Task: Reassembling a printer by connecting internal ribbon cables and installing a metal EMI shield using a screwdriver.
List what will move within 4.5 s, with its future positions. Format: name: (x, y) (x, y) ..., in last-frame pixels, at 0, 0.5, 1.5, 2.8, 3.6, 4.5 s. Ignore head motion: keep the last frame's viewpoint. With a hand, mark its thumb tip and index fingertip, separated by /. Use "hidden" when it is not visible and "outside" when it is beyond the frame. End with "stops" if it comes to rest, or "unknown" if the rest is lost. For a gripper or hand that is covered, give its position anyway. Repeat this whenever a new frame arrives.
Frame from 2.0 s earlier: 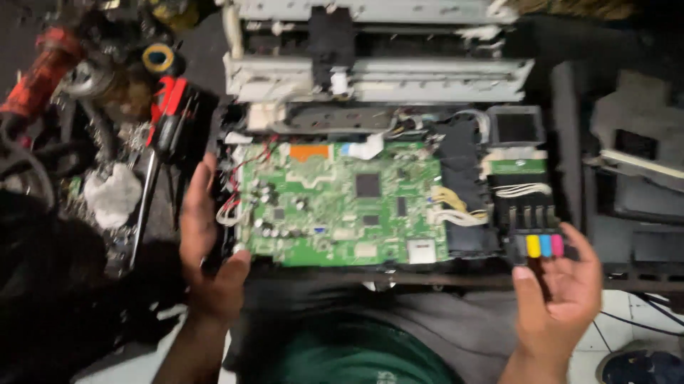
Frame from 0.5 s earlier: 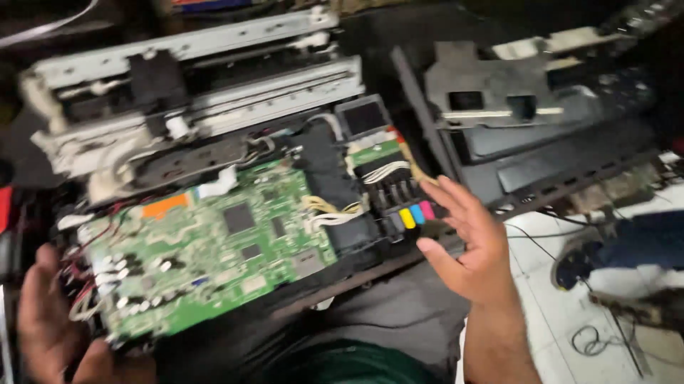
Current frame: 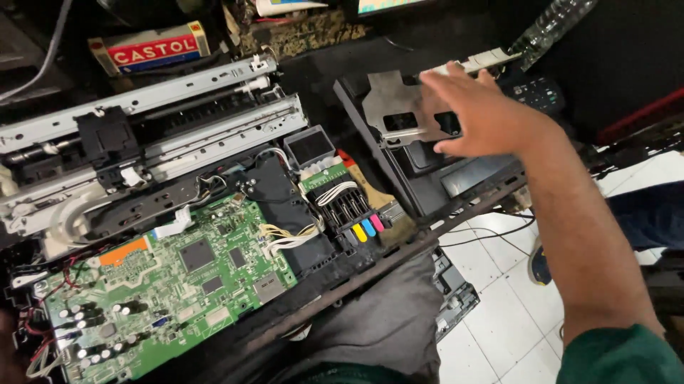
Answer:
metal EMI shield plate: (417, 107) (411, 97) (226, 265) (164, 282) (149, 290) (139, 292)
right hand: (439, 149)/(426, 74) (435, 147)/(407, 61) (258, 326)/(184, 266) (225, 331)/(152, 282) (231, 331)/(159, 280) (303, 287)/(306, 223)

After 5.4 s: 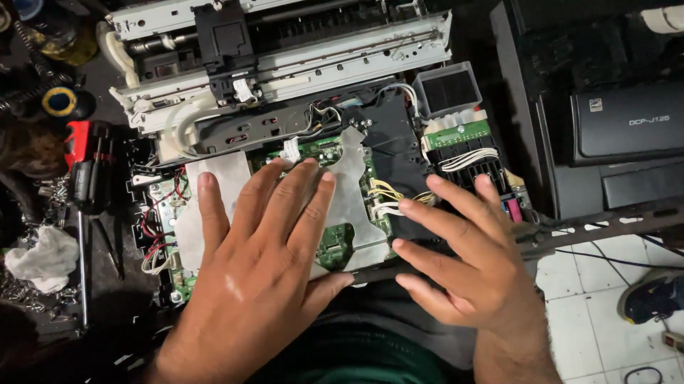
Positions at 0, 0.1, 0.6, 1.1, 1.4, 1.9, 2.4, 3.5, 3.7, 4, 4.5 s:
left hand: (348, 279)/(330, 178) (349, 278)/(328, 178) (359, 285)/(337, 165) (382, 268)/(364, 144) (377, 272)/(361, 144) (376, 271)/(359, 144) (377, 272)/(357, 143) (224, 200)/(202, 156) (231, 190)/(212, 149) (206, 184)/(208, 154) (203, 182)/(210, 155)
right hand: (393, 270)/(400, 252) (391, 267)/(401, 255) (392, 267)/(402, 260) (392, 273)/(403, 261) (392, 275)/(400, 257) (392, 275)/(399, 249) (394, 274)/(395, 254) (367, 259)/(369, 156) (367, 280)/(367, 180) (362, 291)/(367, 186) (363, 296)/(364, 184)

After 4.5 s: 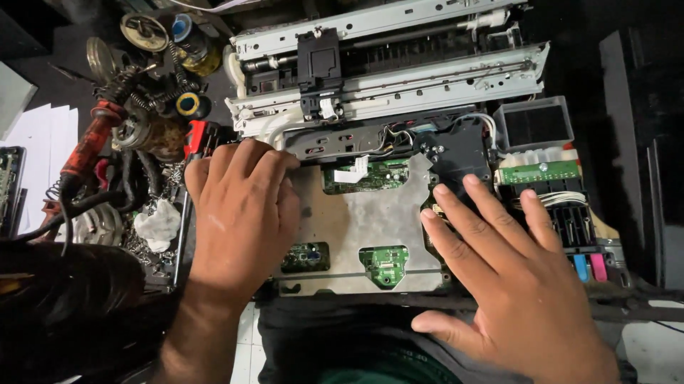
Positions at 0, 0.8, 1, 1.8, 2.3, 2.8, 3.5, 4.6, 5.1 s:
left hand: (281, 189)/(291, 167) (432, 241)/(432, 165) (435, 217)/(438, 159) (430, 223)/(426, 154) (433, 229)/(426, 147) (434, 243)/(421, 162) (151, 219)/(152, 186) (178, 183)/(181, 180) (176, 173)/(193, 175)
right hand: (407, 324)/(426, 214) (461, 328)/(510, 182) (473, 339)/(506, 188) (432, 315)/(458, 192) (440, 325)/(460, 189) (467, 349)/(472, 193) outside/(569, 275) outside/(549, 287) outside/(544, 280)

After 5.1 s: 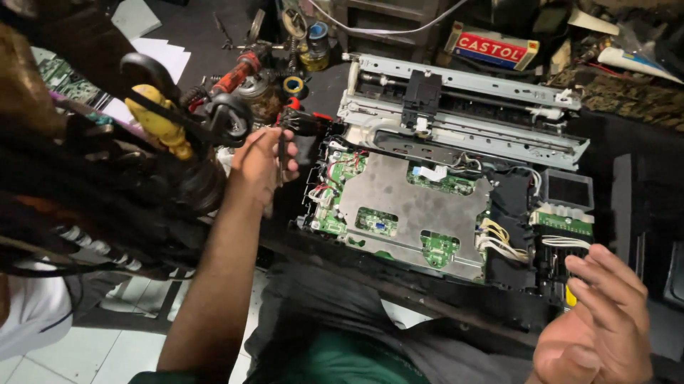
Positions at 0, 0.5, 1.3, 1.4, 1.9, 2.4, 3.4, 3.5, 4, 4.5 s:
black and red multi-bit screwdriver: (302, 123) (312, 138) (337, 76) (360, 71) outside outside outside outside outside outside
left hand: (278, 129)/(290, 137) (294, 159)/(288, 159) (309, 110)/(318, 134) (327, 114)/(341, 125) (573, 266)/(524, 253) (596, 221)/(577, 218) (511, 172)/(496, 179) (510, 178)/(491, 178) (480, 184)/(481, 181) (506, 170)/(499, 179)
right hand: (586, 353)/(575, 278) (580, 345)/(564, 281) (582, 333)/(567, 274) (579, 309)/(577, 253) outside outside outside outside outside outside

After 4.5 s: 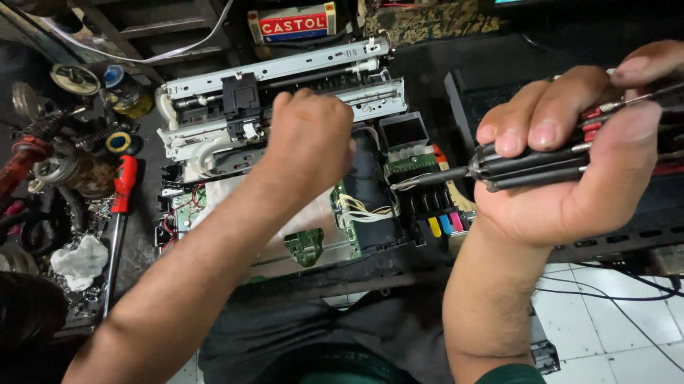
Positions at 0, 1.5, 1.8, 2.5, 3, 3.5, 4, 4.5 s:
black and red multi-bit screwdriver: (566, 151) (493, 192) (486, 198) (460, 199) (448, 195) (429, 190) (453, 194) (433, 190)
left hand: (341, 140)/(334, 152) (349, 229)/(346, 223) (355, 237)/(348, 223) (354, 233)/(335, 202) (358, 237)/(344, 208) (354, 236)/(354, 211) (365, 245)/(366, 227) (369, 251)/(369, 239)
right hand: (641, 112)/(619, 80) (550, 171)/(515, 164) (548, 176)/(516, 147) (514, 171)/(485, 138) (487, 172)/(470, 142) (418, 184)/(424, 145) (415, 190)/(421, 149) (374, 194)/(386, 152)

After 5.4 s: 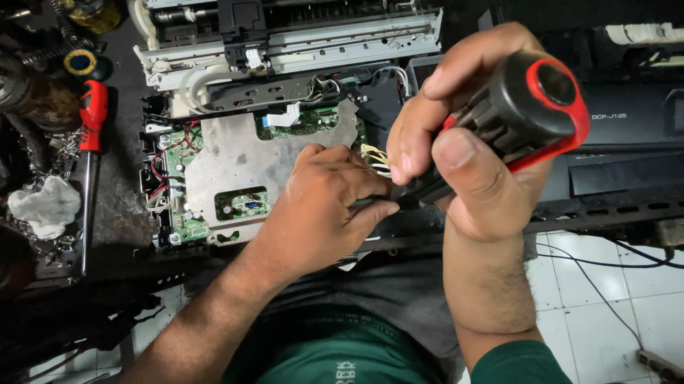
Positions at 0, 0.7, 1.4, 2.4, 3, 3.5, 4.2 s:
black and red multi-bit screwdriver: (494, 130) (468, 175) (482, 188) (474, 173) (464, 178) (457, 163) (449, 130)
left hand: (401, 212)/(394, 195) (402, 223)/(388, 188) (441, 220)/(454, 199) (440, 236)/(491, 188) (436, 232)/(450, 214) (457, 226)/(469, 189) (449, 201)/(450, 153)
right hand: (444, 138)/(447, 87) (489, 245)/(418, 137) (434, 256)/(484, 75) (448, 214)/(429, 142) (459, 192)/(516, 86) (463, 220)/(513, 66) (485, 248)/(526, 8)

